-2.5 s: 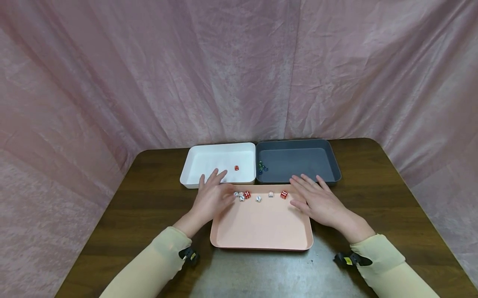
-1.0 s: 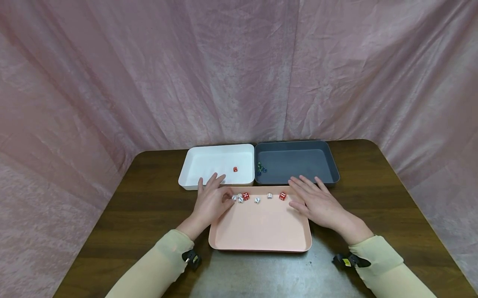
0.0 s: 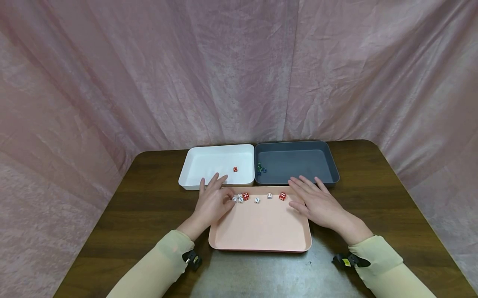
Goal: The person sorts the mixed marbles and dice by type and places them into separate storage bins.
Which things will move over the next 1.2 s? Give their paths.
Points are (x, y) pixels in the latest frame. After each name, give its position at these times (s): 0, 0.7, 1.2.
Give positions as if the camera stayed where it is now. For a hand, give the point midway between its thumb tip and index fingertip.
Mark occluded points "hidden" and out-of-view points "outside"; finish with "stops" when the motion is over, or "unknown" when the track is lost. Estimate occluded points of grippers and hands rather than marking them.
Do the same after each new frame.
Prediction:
white die: (235, 199) (228, 185) hidden
left hand: (232, 201) (225, 188) unknown

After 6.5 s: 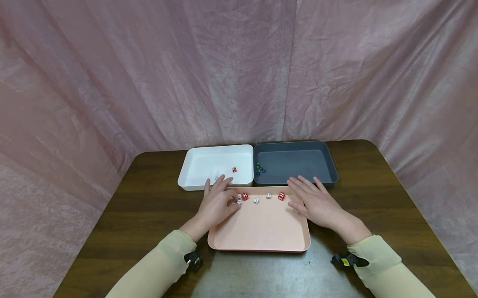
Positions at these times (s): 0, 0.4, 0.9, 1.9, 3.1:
white die: (239, 202) (239, 202) (239, 201) (233, 185) hidden

